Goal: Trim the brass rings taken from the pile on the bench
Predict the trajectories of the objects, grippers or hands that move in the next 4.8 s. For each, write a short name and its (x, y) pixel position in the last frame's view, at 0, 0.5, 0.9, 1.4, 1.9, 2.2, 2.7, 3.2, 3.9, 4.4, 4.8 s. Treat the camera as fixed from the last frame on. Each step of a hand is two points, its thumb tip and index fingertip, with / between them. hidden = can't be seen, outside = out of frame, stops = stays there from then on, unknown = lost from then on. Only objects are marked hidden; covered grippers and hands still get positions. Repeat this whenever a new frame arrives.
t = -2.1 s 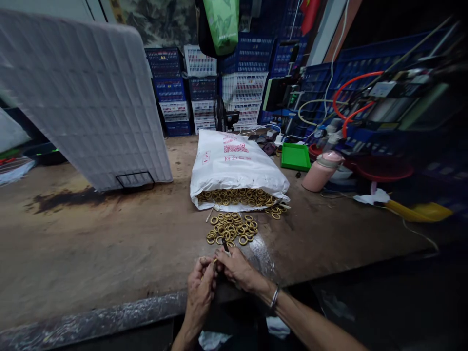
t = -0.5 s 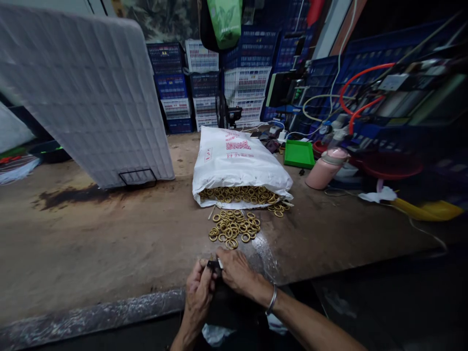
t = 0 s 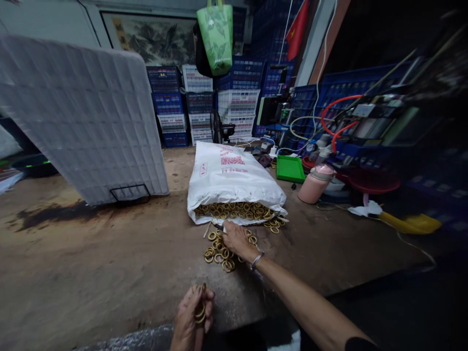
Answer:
small trimming knife with white handle: (221, 228) (214, 234) (210, 240) (220, 262) (222, 276) (227, 270) (225, 279) (227, 275) (217, 289) (213, 232) (206, 230)
handful of brass rings: (200, 311) (197, 306) (198, 309) hidden hidden hidden hidden hidden hidden (201, 325) (191, 323)
brass ring: hidden hidden hidden hidden (214, 282) (214, 282) (214, 288) (215, 287) (211, 294) hidden hidden
left hand: (204, 286)/(209, 294) (199, 285)/(202, 286) (201, 285)/(203, 289) (207, 275)/(203, 270) (215, 286)/(214, 292) (212, 285)/(213, 291) (217, 292)/(217, 294) (214, 291)/(214, 299) (213, 295)/(211, 305) (203, 297)/(210, 311) (195, 296)/(199, 293)
right hand: (225, 234)/(224, 230) (220, 237)/(218, 231) (215, 243)/(212, 239) (218, 266)/(214, 268) (215, 281)/(212, 281) (216, 276)/(215, 283) (214, 281)/(218, 289) (218, 277)/(220, 290) (223, 293)/(216, 289) (215, 238)/(214, 233) (207, 236)/(209, 228)

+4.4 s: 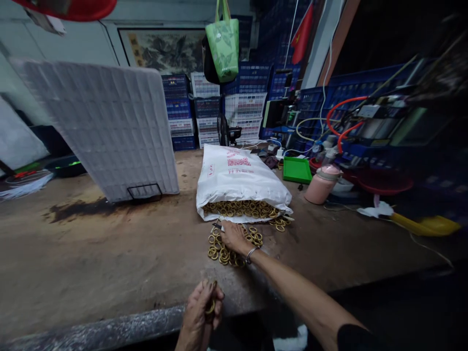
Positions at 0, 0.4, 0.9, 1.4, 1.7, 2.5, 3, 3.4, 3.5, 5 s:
small trimming knife with white handle: (220, 227) (214, 226) (220, 248) (226, 261) (231, 268) (229, 273) (236, 256) (227, 226) (224, 228) (228, 266)
handful of brass rings: (210, 304) (201, 302) (200, 288) hidden hidden hidden hidden (211, 296) (209, 295) hidden
brass ring: hidden hidden (212, 263) (216, 274) (220, 282) (224, 271) (233, 279) hidden hidden hidden
left hand: (212, 280)/(218, 294) (205, 280)/(208, 279) (211, 274)/(209, 267) (216, 276)/(217, 280) (219, 283)/(218, 287) (223, 271)/(222, 278) (229, 279)/(229, 289) (213, 272)/(217, 277) (212, 273)/(215, 271) (220, 274)/(219, 283)
right hand: (222, 233)/(222, 229) (214, 231)/(216, 225) (214, 254)/(210, 257) (217, 269)/(220, 275) (222, 274)/(224, 282) (238, 282)/(226, 277) (244, 262)/(235, 256) (231, 232)/(229, 228) (227, 232)/(226, 228) (219, 266)/(224, 276)

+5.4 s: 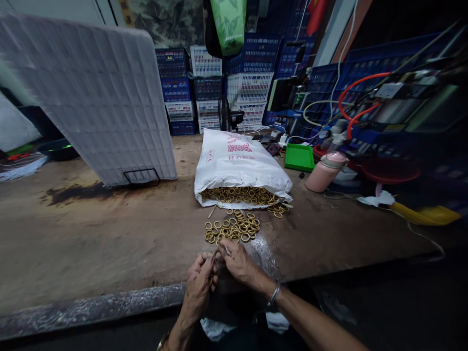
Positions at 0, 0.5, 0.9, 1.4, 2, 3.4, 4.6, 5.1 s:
small trimming knife with white handle: (226, 250) (219, 260) (222, 239) (206, 220) (205, 237) (227, 256) (219, 267) (219, 266)
handful of brass rings: hidden hidden (211, 295) (193, 281) (194, 274) hidden hidden hidden
brass ring: (216, 254) (215, 259) (215, 265) hidden hidden hidden hidden hidden
left hand: (213, 255)/(213, 262) (214, 260)/(213, 268) (211, 265)/(212, 274) (197, 260)/(202, 258) (194, 249)/(197, 252) (215, 266)/(215, 273) stops
right hand: (222, 252)/(219, 257) (226, 266)/(217, 262) (228, 244)/(222, 240) (210, 225)/(209, 218) (215, 242)/(205, 235) (217, 257)/(220, 266) (228, 270)/(219, 265) (226, 268)/(219, 264)

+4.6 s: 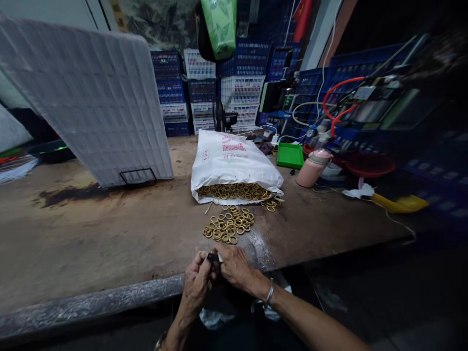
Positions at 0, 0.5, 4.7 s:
right hand: (224, 260)/(216, 256) (223, 258)/(216, 255) (202, 260)/(207, 261)

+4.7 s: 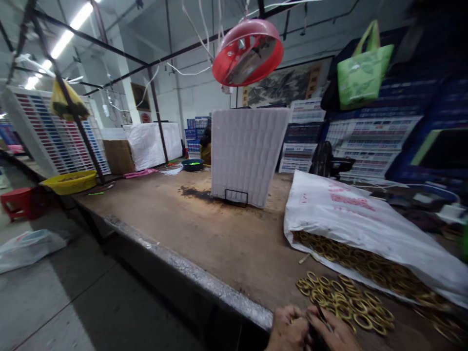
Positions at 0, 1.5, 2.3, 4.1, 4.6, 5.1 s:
small trimming knife with white handle: (322, 318) (336, 343) (330, 342) (336, 290) (325, 296) (326, 302)
handful of brass rings: hidden outside outside (303, 307) (294, 308) hidden
left hand: (309, 314)/(306, 322) (342, 332)/(333, 342) (342, 334)/(334, 343) (314, 305)/(316, 295) (309, 301)/(311, 306) (302, 298)/(302, 308)
right hand: (303, 311)/(306, 319) outside/(333, 342) (342, 350)/(330, 338) (324, 291)/(322, 290) (306, 299)/(309, 314) unknown

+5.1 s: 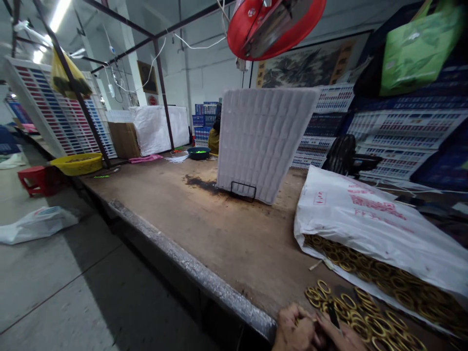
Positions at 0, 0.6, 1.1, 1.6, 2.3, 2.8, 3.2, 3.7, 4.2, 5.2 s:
small trimming knife with white handle: (345, 323) (348, 335) outside outside outside outside (367, 345) outside outside outside
left hand: (314, 314)/(313, 324) (333, 336)/(329, 347) outside outside outside outside outside outside outside outside

